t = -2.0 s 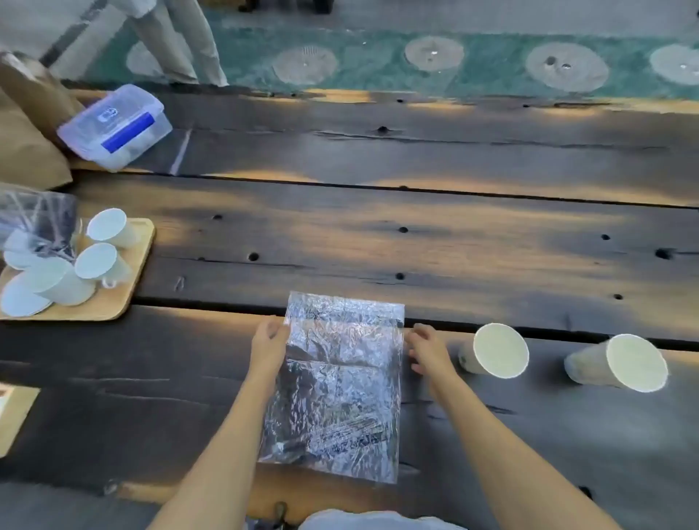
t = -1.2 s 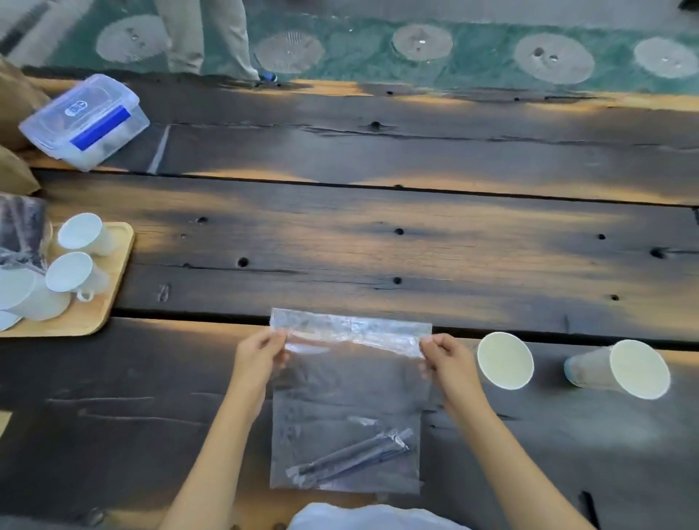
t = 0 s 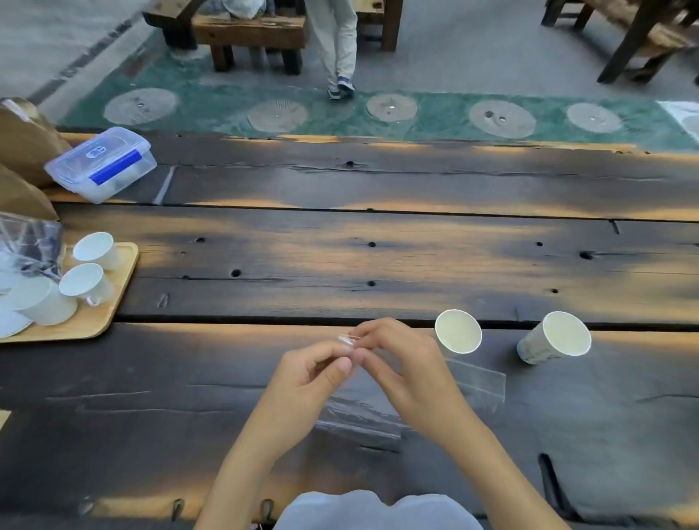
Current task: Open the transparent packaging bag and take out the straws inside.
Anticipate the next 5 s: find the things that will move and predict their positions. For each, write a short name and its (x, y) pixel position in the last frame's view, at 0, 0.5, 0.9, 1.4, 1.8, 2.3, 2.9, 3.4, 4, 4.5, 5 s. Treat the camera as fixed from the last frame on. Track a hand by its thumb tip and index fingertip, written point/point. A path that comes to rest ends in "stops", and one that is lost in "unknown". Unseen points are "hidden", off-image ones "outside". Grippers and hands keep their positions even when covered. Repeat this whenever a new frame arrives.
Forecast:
transparent plastic bag: (382, 393) (378, 398) (378, 394) (371, 396) (362, 384) (370, 367) (345, 399) (342, 394) (401, 251) (399, 325) (388, 342)
bunch of black straws: (358, 426) (356, 426) (359, 427) (357, 435) (355, 426) hidden hidden hidden (367, 330) (307, 337) (288, 344)
bunch of clear wrapped straws: (360, 415) (356, 416) (361, 417) (359, 418) (358, 419) hidden hidden hidden hidden (310, 337) (293, 344)
left hand: (350, 355)/(362, 361) (344, 363)/(357, 374) (347, 365)/(360, 369) (373, 350)/(375, 349) (327, 326)/(326, 342) (314, 332)/(310, 312) (328, 332)/(333, 334) (357, 306)/(363, 308) (352, 339)/(360, 351) (315, 343)/(317, 331) (301, 358)/(299, 342)
right hand: (356, 349)/(357, 348) (345, 366)/(348, 356) (378, 328)/(376, 338) (378, 330)/(377, 341) (458, 335)/(446, 331) (430, 345)/(431, 360) (428, 342)/(439, 368) (426, 337)/(423, 354) (428, 304)/(435, 309) (556, 300)/(532, 281) (490, 303)/(478, 293)

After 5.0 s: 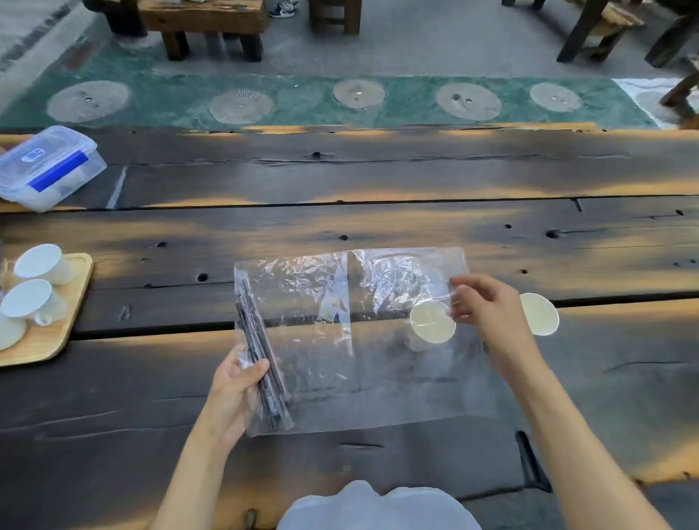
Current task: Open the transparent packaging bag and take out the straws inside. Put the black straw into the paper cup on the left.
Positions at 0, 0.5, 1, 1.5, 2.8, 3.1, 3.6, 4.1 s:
transparent plastic bag: (360, 341) (356, 345) (371, 355) (374, 355) (415, 406) (424, 400) (302, 377) (224, 367)
bunch of black straws: (260, 350) (263, 362) (277, 369) (279, 365) (350, 385) (367, 392) (399, 359) (370, 369)
bunch of clear wrapped straws: (265, 350) (270, 360) (286, 365) (289, 362) (354, 385) (371, 393) (403, 356) (374, 371)
left hand: (271, 365)/(270, 348) (278, 370)/(273, 346) (290, 372)/(282, 347) (293, 367)/(281, 340) (332, 365)/(327, 370) (315, 344)/(318, 343) (227, 382)/(233, 378) (199, 431)/(189, 430)
right hand: (460, 293)/(448, 285) (443, 312)/(449, 315) (474, 323)/(475, 328) (463, 327)/(471, 335) (340, 351)/(333, 357) (337, 352)/(343, 366) (377, 326)/(373, 331) (361, 352)/(360, 350)

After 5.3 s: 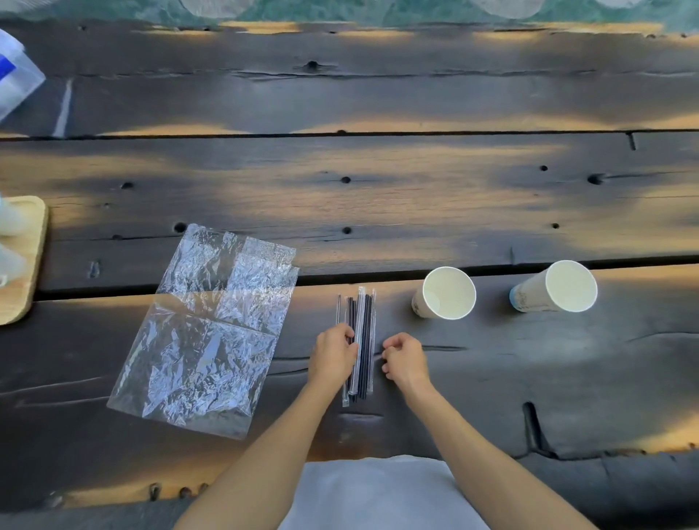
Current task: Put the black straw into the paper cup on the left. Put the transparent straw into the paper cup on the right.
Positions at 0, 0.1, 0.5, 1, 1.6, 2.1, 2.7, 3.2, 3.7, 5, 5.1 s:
bunch of black straws: (358, 348) (358, 348) (359, 346) (354, 344) (352, 342) (354, 338) (372, 323) (407, 312) (509, 284) (468, 296) (468, 296)
left hand: (354, 342)/(353, 337) (356, 339)/(350, 333) (351, 340)/(344, 346) (341, 332)/(338, 348) (344, 334)/(350, 345) (359, 331)/(368, 341) (367, 325)/(375, 352) (378, 327)/(387, 345) (331, 336)/(341, 339) (342, 337)/(354, 329) (346, 338)/(355, 336)
right hand: (396, 354)/(384, 350) (387, 348)/(376, 345) (368, 337)/(374, 339) (369, 336)/(374, 338) (353, 338)/(366, 341) (360, 318)/(364, 322) (378, 293)/(374, 290) (417, 296)/(414, 285) (516, 275)/(522, 268) (360, 338)/(350, 339) (358, 336)/(348, 339)

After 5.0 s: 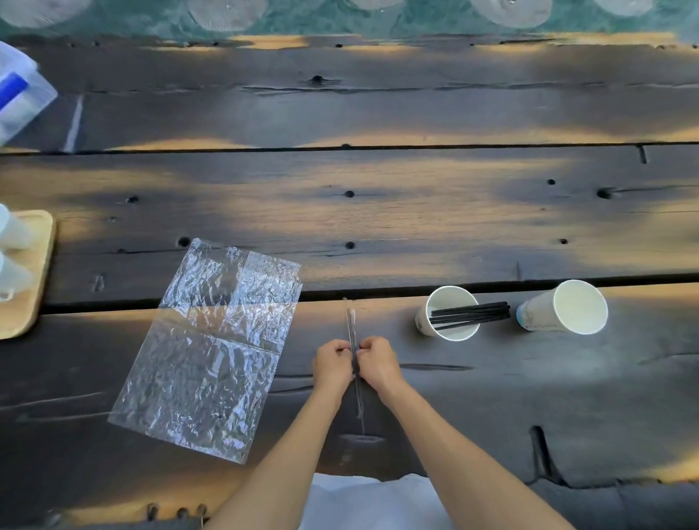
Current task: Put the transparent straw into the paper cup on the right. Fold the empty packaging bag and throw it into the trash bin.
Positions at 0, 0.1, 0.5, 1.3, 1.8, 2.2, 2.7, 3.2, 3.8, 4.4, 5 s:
transparent plastic bag: (213, 348) (213, 348) (213, 348) (213, 348) (213, 348) (213, 348) (213, 348) (217, 344) (256, 347) (332, 346) (330, 354)
bunch of clear wrapped straws: (355, 361) (353, 359) (357, 368) (509, 404) (647, 297) (583, 301) (582, 289) stops
left hand: (344, 355)/(356, 347) (348, 355)/(357, 354) (352, 359)/(364, 364) (469, 388)/(467, 388) (440, 388)/(444, 386) (431, 389)/(436, 388) (262, 415)/(266, 406) (238, 448)/(211, 426) (259, 406)/(262, 400) (255, 345)/(263, 345) (260, 276)/(263, 275)
right hand: (362, 356)/(352, 357) (360, 354)/(350, 357) (356, 356)/(346, 355) (520, 397)/(522, 399) (657, 295)/(658, 290) (623, 296)/(614, 287) (456, 346)/(446, 342) (338, 398)/(324, 397) (340, 352)/(332, 351) (377, 275)/(387, 263) (369, 261)/(372, 263)

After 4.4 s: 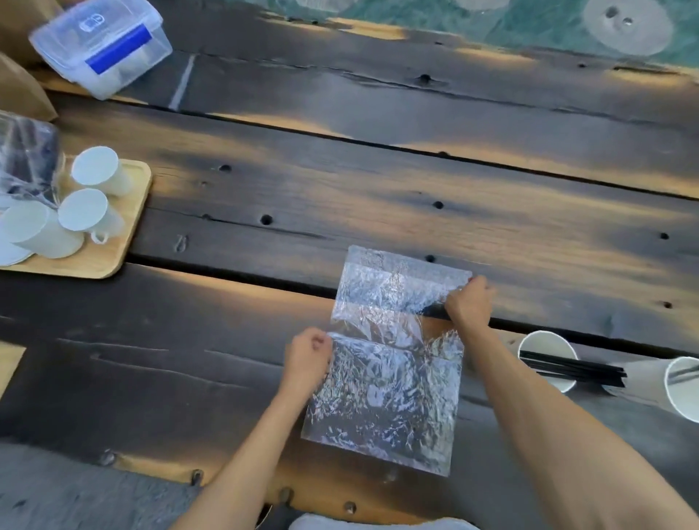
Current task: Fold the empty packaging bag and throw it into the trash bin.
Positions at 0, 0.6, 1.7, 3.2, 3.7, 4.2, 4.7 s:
transparent plastic bag: (391, 358) (385, 363) (378, 375) (377, 368) (375, 366) (370, 383) (360, 372)
left hand: (324, 343)/(333, 344) (335, 271)/(338, 271) (298, 400)/(305, 394) (370, 395)/(377, 353) (381, 393)/(362, 330) (376, 366)/(378, 326) (301, 358)/(302, 348)
right hand: (457, 298)/(468, 287) (447, 280)/(450, 283) (462, 403)/(453, 395) (441, 364)/(452, 364) (436, 364)/(444, 360) (383, 370)/(379, 354) (366, 387)/(362, 367)

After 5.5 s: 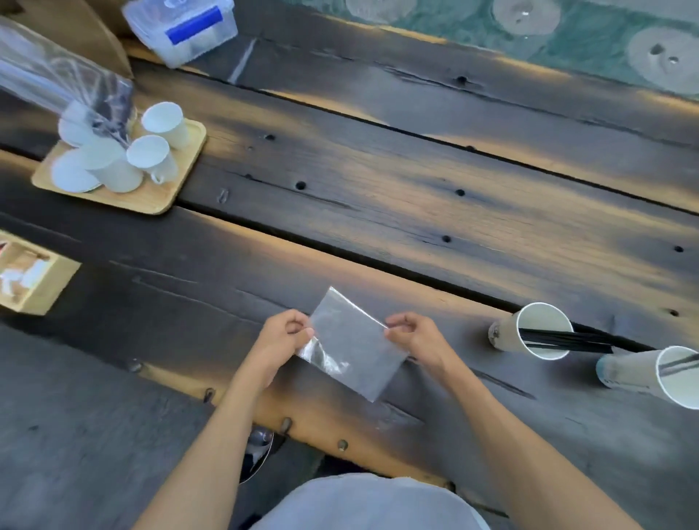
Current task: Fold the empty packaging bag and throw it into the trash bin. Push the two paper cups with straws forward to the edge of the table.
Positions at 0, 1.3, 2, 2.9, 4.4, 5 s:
transparent plastic bag: (352, 343) (229, 480) (219, 452) hidden hidden hidden
bunch of black straws: (565, 341) (565, 341) (565, 341) (565, 341) (561, 341) (563, 312)
bunch of clear wrapped straws: (679, 365) (679, 365) (679, 365) (679, 365) (684, 367) (677, 340)
short white paper cup: (534, 331) (534, 331) (534, 331) (534, 331) (530, 329) (531, 305)
tall printed paper cup: (655, 375) (655, 375) (655, 375) (655, 375) (661, 376) (647, 350)
left hand: (311, 333)/(310, 334) (222, 524)/(218, 518) (219, 493)/(216, 492) (342, 416)/(260, 361) (575, 356)/(538, 310) (582, 326)/(546, 289)
right hand: (383, 332)/(386, 326) (257, 451)/(250, 451) (246, 427)/(242, 429) (384, 401)/(428, 312) (663, 401)/outside (646, 361)/(679, 339)

